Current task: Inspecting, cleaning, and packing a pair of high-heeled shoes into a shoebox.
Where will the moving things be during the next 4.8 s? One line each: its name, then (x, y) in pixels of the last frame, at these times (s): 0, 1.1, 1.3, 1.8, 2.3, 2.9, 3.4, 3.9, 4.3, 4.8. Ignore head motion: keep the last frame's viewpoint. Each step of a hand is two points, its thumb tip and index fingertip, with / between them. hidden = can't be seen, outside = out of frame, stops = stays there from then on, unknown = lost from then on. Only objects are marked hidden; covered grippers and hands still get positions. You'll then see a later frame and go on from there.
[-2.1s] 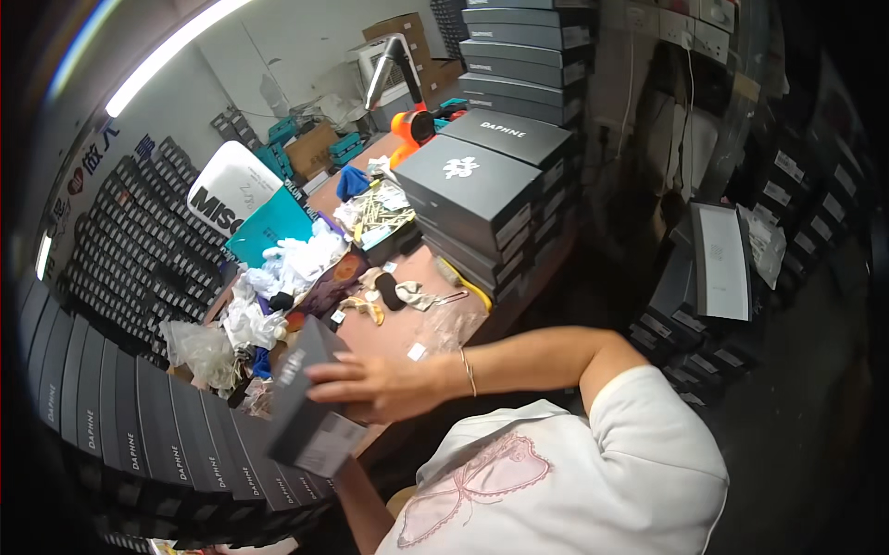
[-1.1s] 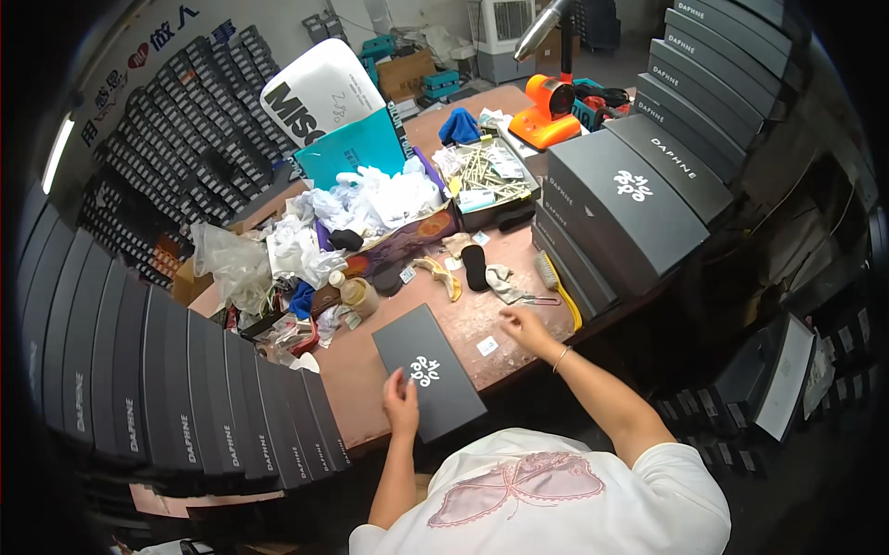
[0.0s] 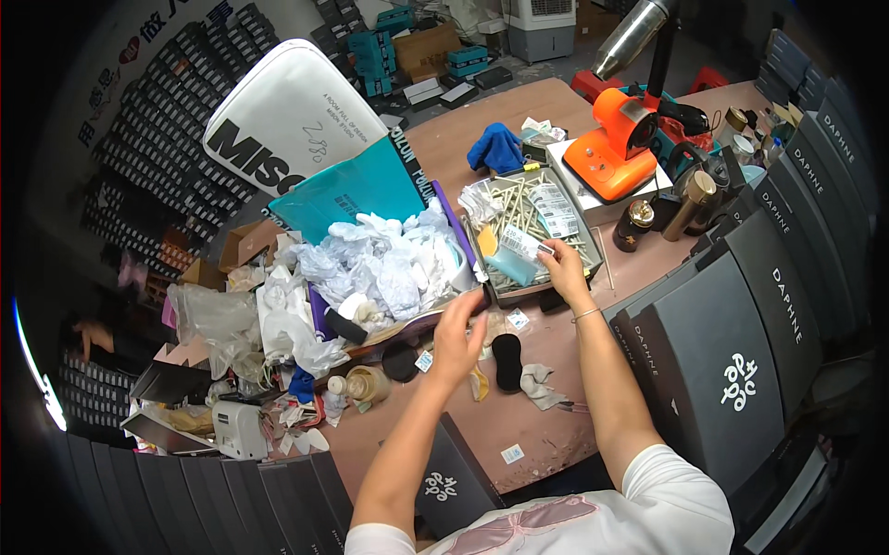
dark gray shoebox with white logo: (715, 382) (715, 382) (715, 382) (715, 382) (718, 386) (554, 538) (507, 530) (510, 531) (512, 508) (508, 505)
white barcode label: (524, 246) (543, 495) (583, 503) (659, 523) (725, 488) outside (516, 489) (503, 493) (547, 516) (525, 519)
light blue backing sheet: (511, 264) (533, 384) (555, 492) hidden hidden hidden hidden hidden hidden hidden
left hand: (482, 318)/(480, 292) (522, 410)/(531, 409) (556, 479)/(561, 473) (676, 436)/(671, 437) (675, 434)/(660, 410) (507, 547)/(537, 528) (474, 538)/(437, 482) (483, 509)/(482, 503) (516, 540)/(482, 496) (520, 544)/(487, 495)
right hand: (539, 255)/(542, 249) (560, 505)/(565, 496) (585, 508)/(591, 499) (657, 531)/(665, 526) (736, 493)/(742, 481) outside (540, 496)/(546, 479) (524, 485)/(525, 482) (564, 494)/(571, 488) (536, 508)/(547, 498)

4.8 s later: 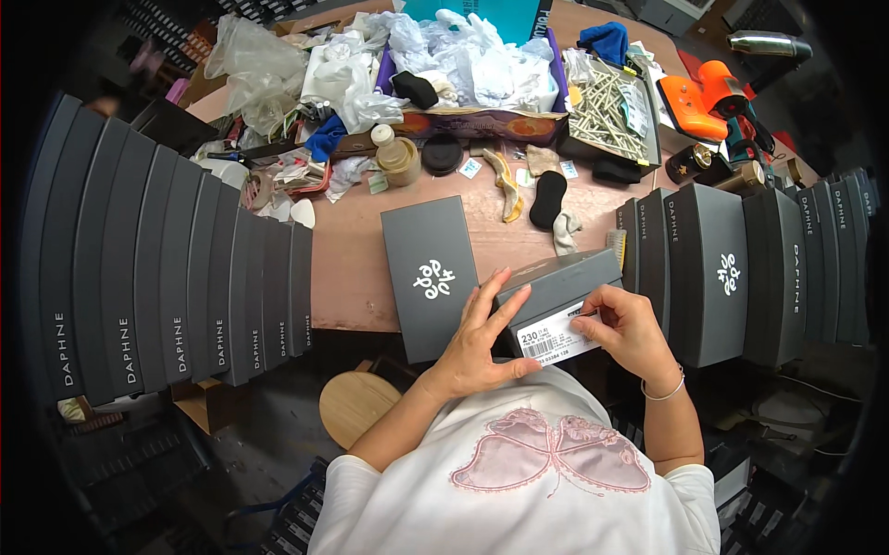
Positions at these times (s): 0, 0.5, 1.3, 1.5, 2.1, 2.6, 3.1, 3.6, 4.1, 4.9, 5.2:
dark gray shoebox with white logo: (558, 302) (558, 302) (561, 302) (567, 308) (573, 366) (504, 352) (426, 308) (432, 294) (428, 295) (419, 285) (424, 285)
white barcode label: (556, 337) (556, 337) (552, 331) (556, 334) (550, 383) (495, 367) (423, 333) (416, 348) (427, 330) stops
yellow and beige cloth: (504, 182) (504, 182) (504, 182) (504, 182) (504, 182) (504, 182) (504, 182) (504, 194) (527, 191) (388, 141) (388, 142)
left hand: (537, 371)/(527, 291) (535, 356)/(529, 292) (528, 351)/(518, 287) (507, 327)/(492, 278) (539, 334)/(538, 313) (415, 345)/(440, 316) (354, 322)/(373, 299) (357, 320)/(365, 310) (374, 302)/(382, 290) (431, 351)/(390, 305) (423, 352)/(382, 306)
right hand: (576, 324)/(589, 316) (577, 322)/(590, 314) (581, 317)/(613, 249) (586, 318)/(614, 263) (586, 365)/(606, 309) (535, 338)/(540, 283) (528, 246)/(527, 238) (507, 191)/(503, 188) (527, 186)/(516, 174) (392, 153)/(377, 138) (389, 159)/(377, 137)

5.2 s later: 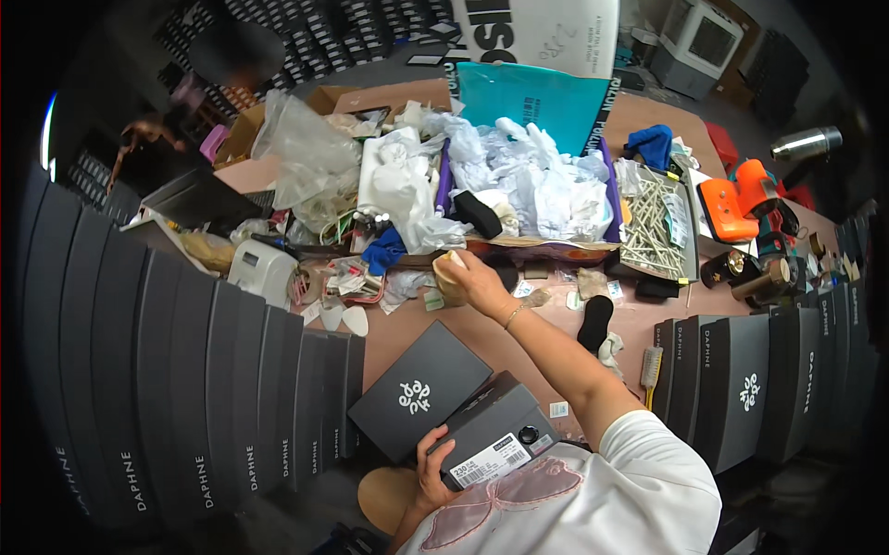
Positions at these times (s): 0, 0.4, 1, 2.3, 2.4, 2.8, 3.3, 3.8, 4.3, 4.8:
dark gray shoebox with white logo: (493, 433) (495, 437) (496, 435) (528, 408) (525, 419) stops
white barcode label: (489, 462) (481, 459) (493, 460) (548, 449) (560, 426) (556, 434) (541, 459) (543, 451) stops
yellow and beige cloth: (446, 266) (503, 251) (467, 251) (543, 370) (526, 417) (521, 441) (538, 369) (545, 356) (540, 350) (531, 363)
left hand: (483, 477)/(448, 442) (479, 480)/(440, 439) (474, 496)/(457, 437) (516, 471)/(500, 420) (513, 476)/(499, 419) (521, 484)/(502, 405) (521, 479)/(502, 402) (521, 475)/(502, 406) stops
right hand: (448, 285)/(437, 264) (495, 262)/(501, 238) (469, 257)/(461, 241) (535, 418)/(533, 410) (525, 436)/(523, 428) (515, 467)/(511, 454) (525, 423)/(523, 412) (523, 433)/(526, 427) (527, 419)/(526, 404) (522, 430)/(520, 420)

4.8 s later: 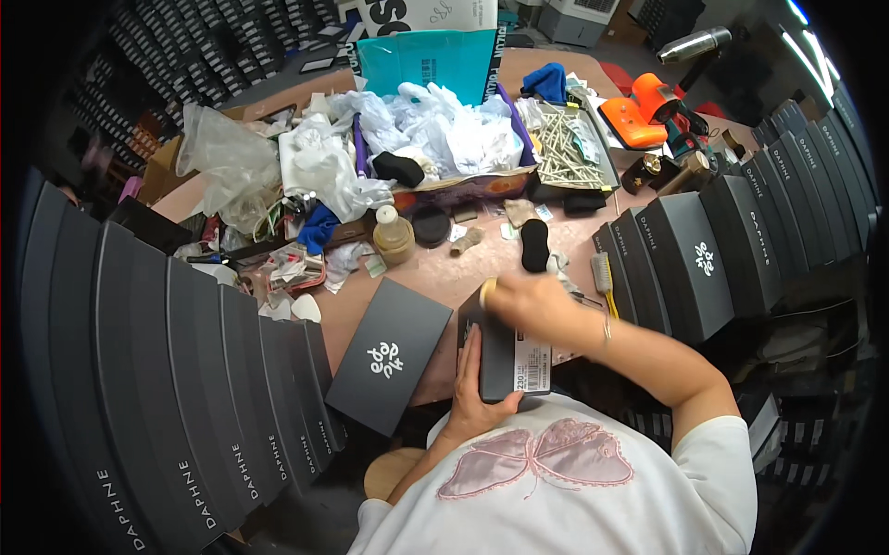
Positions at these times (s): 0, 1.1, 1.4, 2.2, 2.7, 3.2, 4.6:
dark gray shoebox base: (389, 357) (389, 357) (389, 357) (389, 357) (377, 356) (414, 335) (479, 317)
dark gray shoebox lid with white inside: (388, 357) (388, 357) (388, 357) (388, 357) (369, 353) (404, 318) (417, 374)
dark gray shoebox with white logo: (504, 343) (503, 338) (494, 348) (723, 252) stops
white barcode label: (532, 361) (524, 355) (512, 362) hidden hidden hidden hidden
yellow and beige cloth: (488, 291) (518, 219) (498, 232) stops
left hand: (518, 395)/(477, 332) (507, 392)/(468, 328) (454, 385)/(444, 355) (645, 375)/(642, 347) (345, 405)/(348, 393) (362, 394)/(361, 383) (393, 381)/(362, 355)
right hand: (502, 343)/(497, 332) (523, 227)/(523, 211) (498, 304)/(495, 291) (736, 338)/(738, 328) (499, 384)/(488, 375) (459, 348)/(443, 348) (487, 383)/(480, 355)

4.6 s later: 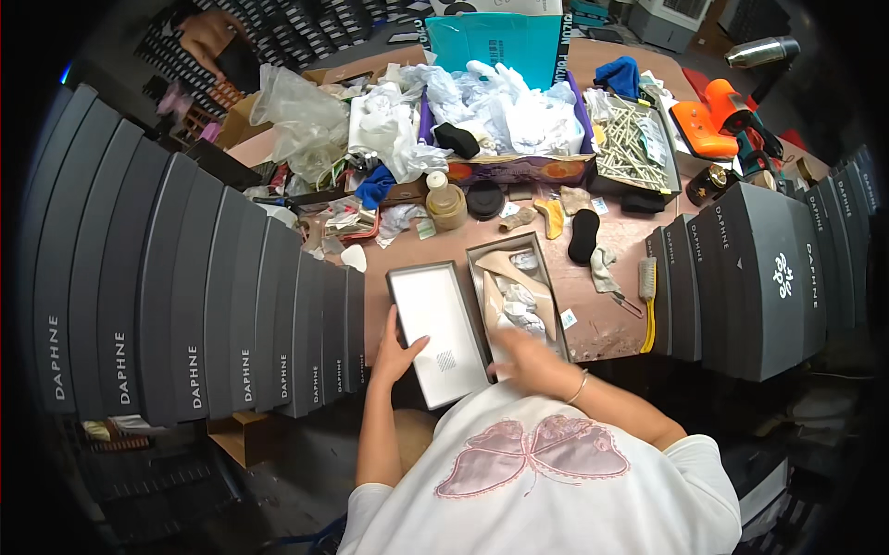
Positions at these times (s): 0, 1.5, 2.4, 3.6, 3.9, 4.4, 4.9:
dark gray shoebox lid with white inside: (438, 333) (415, 310) stops
beige high-heeled shoe: (495, 308) (452, 307) (474, 325) (415, 293) stops
beige high-heeled shoe: (525, 282) (525, 282) hidden (476, 291) (451, 311) (477, 333) (493, 314)
small white tissue wad: (525, 323) (508, 305) (469, 307) (410, 290) stops
white tissue sheet: (517, 301) (517, 301) (517, 301) (517, 296) (529, 272) (521, 321) (521, 321)
crumpled white tissue paper: (524, 259) (524, 259) (524, 259) (524, 259) (524, 259) (518, 256) (525, 286)
left hand: (416, 337)/(394, 306) (425, 326)/(465, 321) (474, 355)/(467, 322) (467, 330)/(474, 324) (423, 299)/(462, 299) (467, 324)/(493, 331) (486, 312)/(498, 310)
right hand: (501, 358)/(501, 329) (518, 328)/(520, 311) (477, 319)/(472, 305) (507, 346)/(505, 336) (520, 302)/(523, 292) (519, 265)/(517, 261) (528, 292)/(522, 276)

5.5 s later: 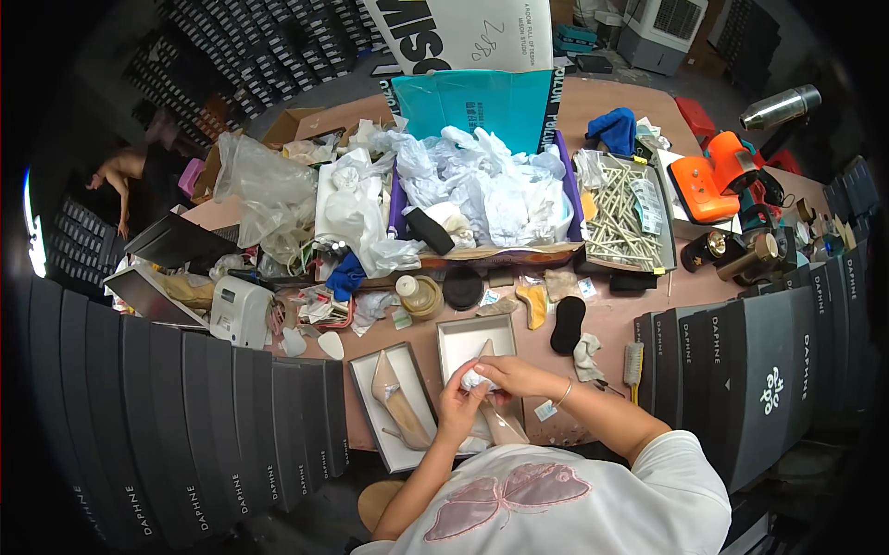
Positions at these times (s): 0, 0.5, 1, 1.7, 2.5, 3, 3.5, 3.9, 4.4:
crumpled white tissue paper: (478, 379) (493, 359) (490, 383) (464, 413) (467, 391) (528, 413) (487, 352) (498, 369) (484, 406)
left hand: (484, 384)/(468, 357) (480, 345)/(486, 348) (483, 378)/(480, 375) (451, 409)/(456, 403) (425, 354)/(440, 348) (484, 418)/(490, 384) (482, 381)/(497, 365) (480, 410)/(490, 397) (442, 383)/(457, 358)
right hand: (479, 368)/(479, 375) (539, 229)/(533, 226) (557, 263)/(543, 242) (475, 422)/(484, 416) (497, 427)/(507, 403) (523, 406)/(532, 388) (516, 383)/(515, 361) (534, 366)/(523, 344) (530, 403)/(516, 368)

